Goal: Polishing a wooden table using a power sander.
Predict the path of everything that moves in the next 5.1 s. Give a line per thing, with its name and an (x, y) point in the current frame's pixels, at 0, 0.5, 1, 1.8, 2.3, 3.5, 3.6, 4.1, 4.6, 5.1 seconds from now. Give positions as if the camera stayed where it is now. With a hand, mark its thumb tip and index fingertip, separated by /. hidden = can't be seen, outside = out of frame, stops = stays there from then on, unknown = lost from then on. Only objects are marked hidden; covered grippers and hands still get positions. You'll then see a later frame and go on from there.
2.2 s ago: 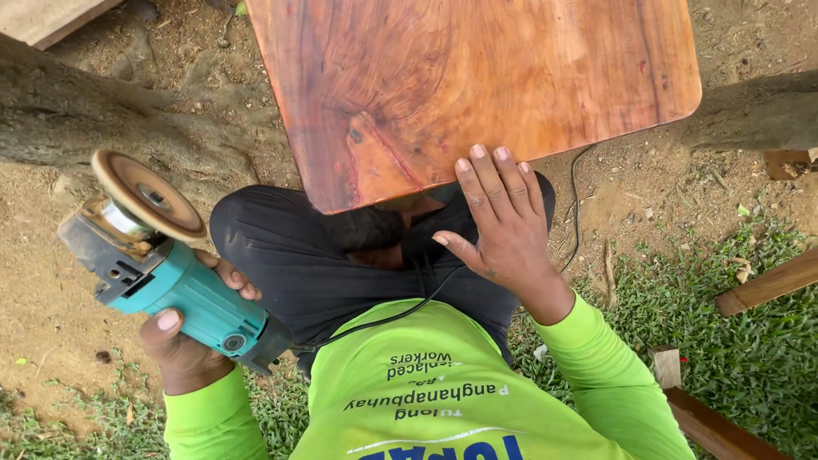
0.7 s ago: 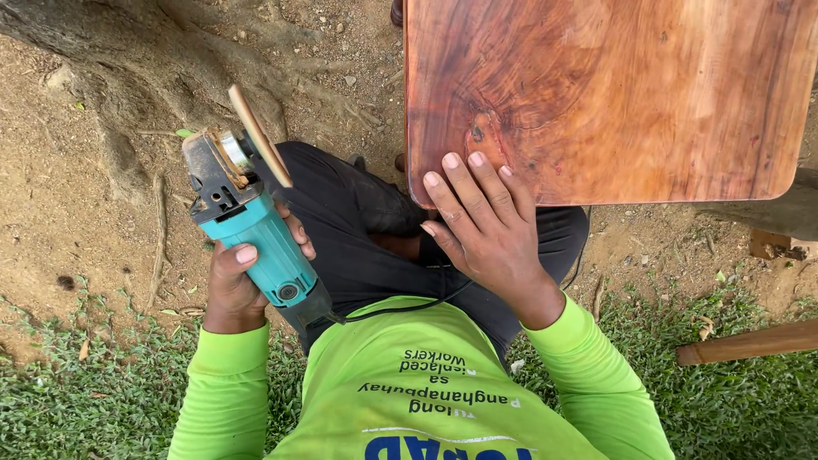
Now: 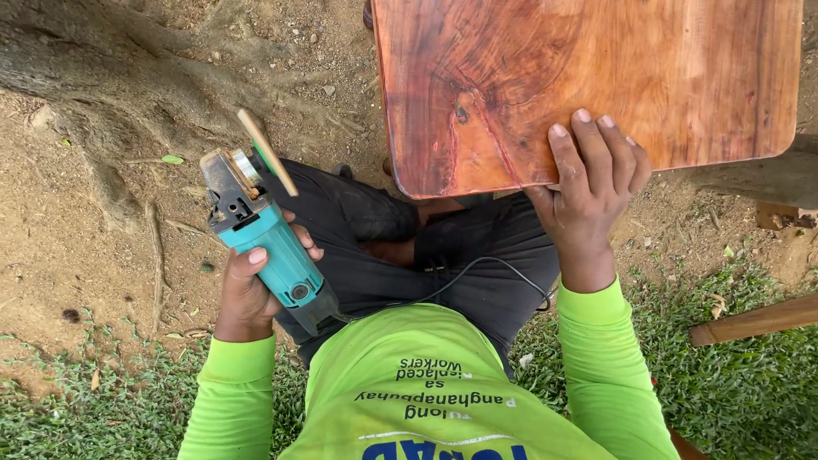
teal power sander: (258, 233) (271, 245) (289, 241) (358, 141) (379, 125) (410, 145) (381, 134) (382, 108) (398, 128) (367, 138)
reddish wooden table: (582, 79) (602, 68) (612, 55) (629, 34) (641, 44) (655, 54) (643, 54) (638, 42) (642, 52) (639, 53)
left hand: (263, 253)/(290, 214) (280, 261)/(297, 232) (303, 258)/(304, 228) (384, 185)/(356, 123) (408, 172)/(377, 111) (439, 191)/(376, 133) (423, 182)/(371, 130) (410, 150)/(379, 89) (432, 172)/(384, 116) (405, 171)/(370, 115)
right hand: (513, 168)/(552, 132) (527, 140)/(571, 89) unknown

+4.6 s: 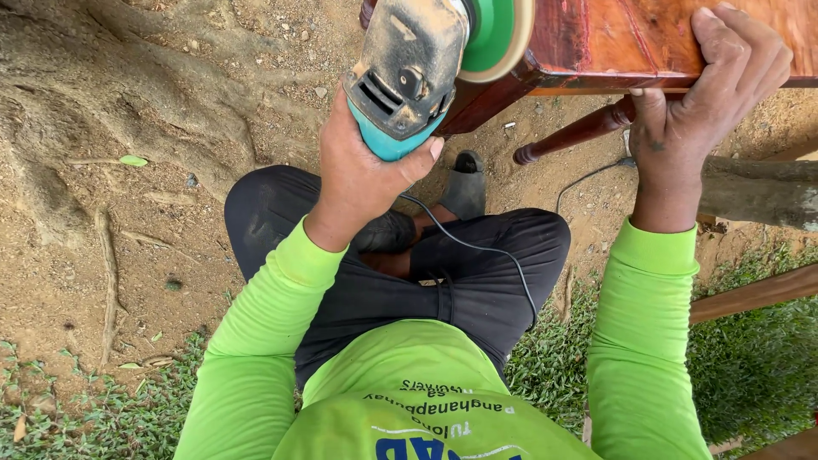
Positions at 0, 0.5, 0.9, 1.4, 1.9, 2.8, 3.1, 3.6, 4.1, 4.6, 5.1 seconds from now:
teal power sander: (406, 96) (373, 103) (387, 63) (416, 92) (363, 74) (415, 105) (368, 78) (386, 64) (363, 68) (375, 56) (416, 88)
reddish wooden table: (626, 49) (626, 48) (628, 26) (639, 37) (628, 39) (637, 24) (624, 25) (622, 24) (621, 25) (618, 24) (632, 27)
left hand: (439, 145)/(392, 81) (415, 140)/(374, 79) (417, 115)/(386, 41) (439, 147)/(385, 70) (407, 114)/(359, 54) (438, 152)/(377, 81) (406, 115)/(364, 55) (423, 112)/(382, 44) (399, 116)/(363, 47) (413, 107)/(366, 39) (442, 140)/(368, 66)
right hand: (626, 78)/(698, 17) (627, 76)/(698, 12) (628, 73)/(699, 6) (632, 76)/(700, 8) (631, 76)/(703, 5) (630, 67)/outside (628, 64)/outside (628, 64)/outside (623, 63)/outside stops

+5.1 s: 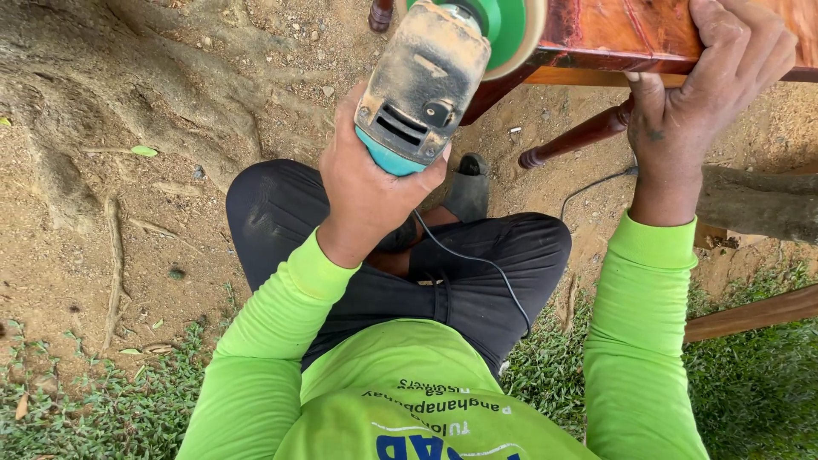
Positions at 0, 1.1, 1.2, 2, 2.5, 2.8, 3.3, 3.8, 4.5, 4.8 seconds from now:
teal power sander: (419, 100) (364, 87) (351, 88) (388, 66) (338, 82) (350, 61) (357, 37) (363, 26) (349, 31) (365, 34)
reddish wooden table: (633, 41) (600, 23) (598, 20) (599, 4) outside outside outside stops
left hand: (444, 150)/(374, 80) (424, 127)/(362, 82) (412, 121)/(352, 74) (444, 114)/(370, 55) (393, 120)/(325, 65) (399, 114)/(339, 44) (399, 85)/(346, 10) (402, 80)/(350, 9) (393, 83)/(334, 8) (417, 92)/(349, 17)
right hand: (618, 74)/(693, 6) (637, 56)/outside (637, 55)/outside (634, 48)/outside (664, 26)/outside (656, 21)/outside (657, 22)/outside (661, 24)/outside (662, 23)/outside (666, 28)/outside

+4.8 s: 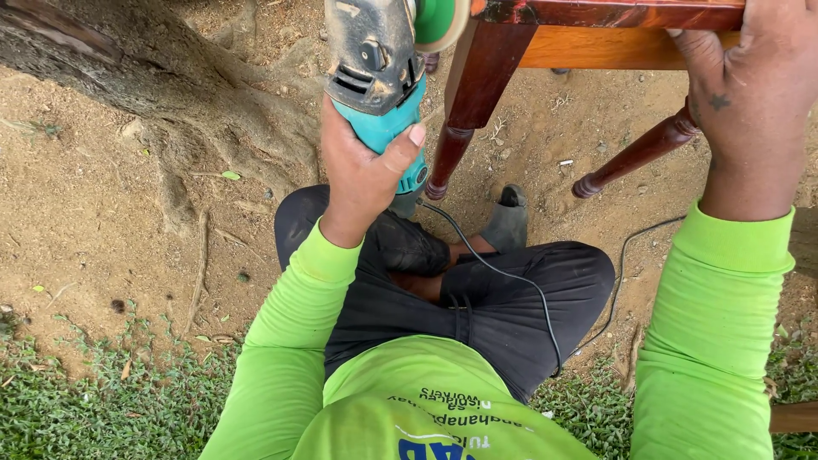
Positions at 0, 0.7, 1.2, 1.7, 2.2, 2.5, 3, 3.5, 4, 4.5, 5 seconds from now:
teal power sander: (380, 92) (374, 96) (404, 90) (365, 98) (377, 86) (405, 89) (370, 100) (380, 117) (345, 153) (387, 110) (390, 105)
reddish wooden table: (613, 28) (619, 23) (617, 30) (611, 29) (610, 28) (609, 29) (599, 35) (590, 39) (580, 36) (592, 36) (595, 41)
left hand: (421, 133)/(371, 80) (413, 131)/(364, 84) (447, 136)/(382, 85) (419, 131)/(360, 91) (412, 118)/(370, 65) (441, 139)/(390, 84) (421, 134)/(365, 90) (441, 161)/(364, 121) (369, 192)/(343, 130) (440, 168)/(364, 114) (444, 162)/(366, 104)
right hand: (691, 52)/(715, 11) (694, 47)/(715, 14) (693, 45)/(709, 14) (691, 44)/(700, 18) (686, 49)/(703, 15) (685, 49)/(702, 16) (676, 51)/(692, 23) (665, 43)/(674, 20) (654, 44)/(665, 21) (665, 39)/(674, 22) (668, 45)/(679, 30)

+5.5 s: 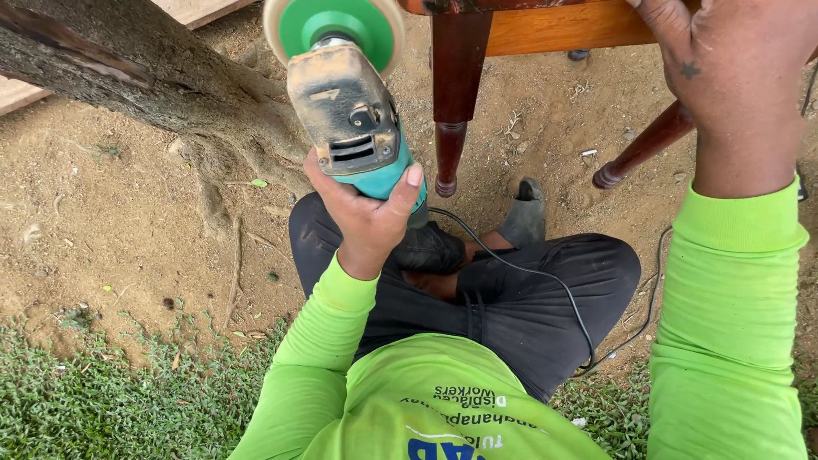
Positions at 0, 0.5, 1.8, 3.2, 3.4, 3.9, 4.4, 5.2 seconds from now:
teal power sander: (351, 121) (377, 109) (421, 101) (424, 98) (382, 104) (434, 93) (419, 95) (443, 96)
left hand: (420, 174)/(339, 131) (434, 163)/(357, 118) (463, 164)/(386, 113) (467, 158)/(388, 112) (449, 152)/(371, 111) (478, 159)/(399, 108) (472, 156)/(393, 112) (491, 157)/(413, 112)
right hand: (662, 18)/outside (666, 17)/outside (665, 14)/outside (653, 16)/(674, 5) (658, 15)/(670, 7) (650, 17)/(667, 3) (643, 19)/(657, 3) (638, 16)/outside

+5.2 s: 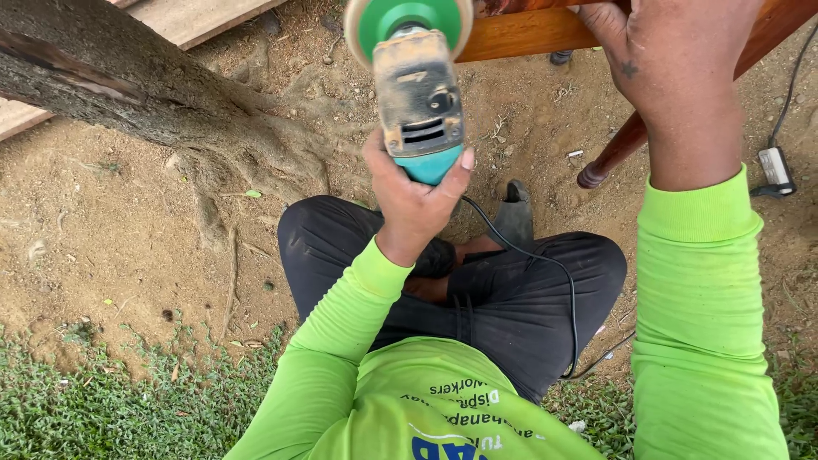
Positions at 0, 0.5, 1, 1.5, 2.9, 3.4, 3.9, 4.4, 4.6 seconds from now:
teal power sander: (419, 102) (413, 97) (393, 103) (304, 132) (323, 117) (342, 121) (320, 132) (275, 188) (283, 186)
reddish wooden table: (543, 23) (542, 27) (538, 24) (534, 21) (548, 10) (556, 11) (558, 14) (564, 17) (560, 28)
left hand: (469, 159)/(392, 119) (477, 153)/(400, 115) (461, 155)/(384, 119) (371, 163)/(305, 141) (372, 151)/(317, 112) (386, 169)/(333, 114) (348, 158)/(312, 111) (306, 220)/(269, 171) (312, 220)/(278, 171)

